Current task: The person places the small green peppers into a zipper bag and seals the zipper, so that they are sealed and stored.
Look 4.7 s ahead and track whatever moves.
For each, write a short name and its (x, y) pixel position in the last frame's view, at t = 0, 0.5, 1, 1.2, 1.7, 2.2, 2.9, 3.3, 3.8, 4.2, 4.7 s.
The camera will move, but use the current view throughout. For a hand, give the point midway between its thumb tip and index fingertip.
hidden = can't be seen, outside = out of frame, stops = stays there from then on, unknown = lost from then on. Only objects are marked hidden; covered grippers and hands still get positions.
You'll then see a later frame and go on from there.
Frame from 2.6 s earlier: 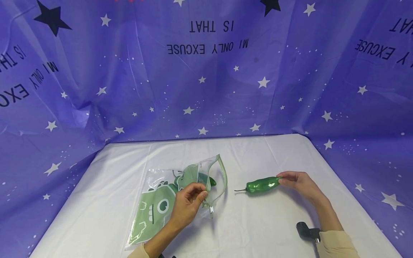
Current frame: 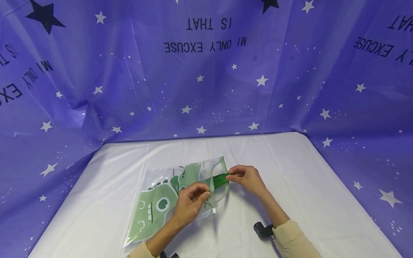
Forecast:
small green pepper: (214, 182) (212, 179) (210, 177) (210, 176) (208, 177) (207, 179) (208, 179) (208, 179) (208, 179) (206, 177) (208, 174)
left hand: (209, 194) (212, 196) (212, 195) (212, 195) (211, 196) (209, 195) (208, 194) (213, 198) (224, 223) (222, 245) (217, 220)
right hand: (227, 177) (224, 174) (223, 172) (222, 172) (221, 173) (219, 176) (232, 171) (226, 182) (222, 184) stops

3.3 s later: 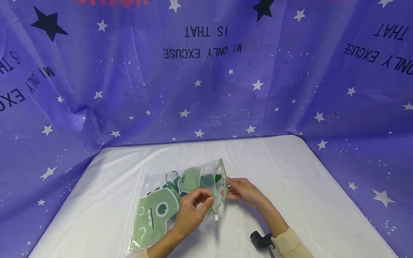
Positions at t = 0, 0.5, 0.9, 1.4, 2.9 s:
small green pepper: (206, 180) (206, 181) (204, 178) (206, 176) (204, 169)
clear zipper bag with green dinosaur print: (177, 204) (181, 204) (181, 204) (182, 200) (180, 194)
left hand: (211, 199) (222, 224) (220, 246) (215, 221) (217, 221)

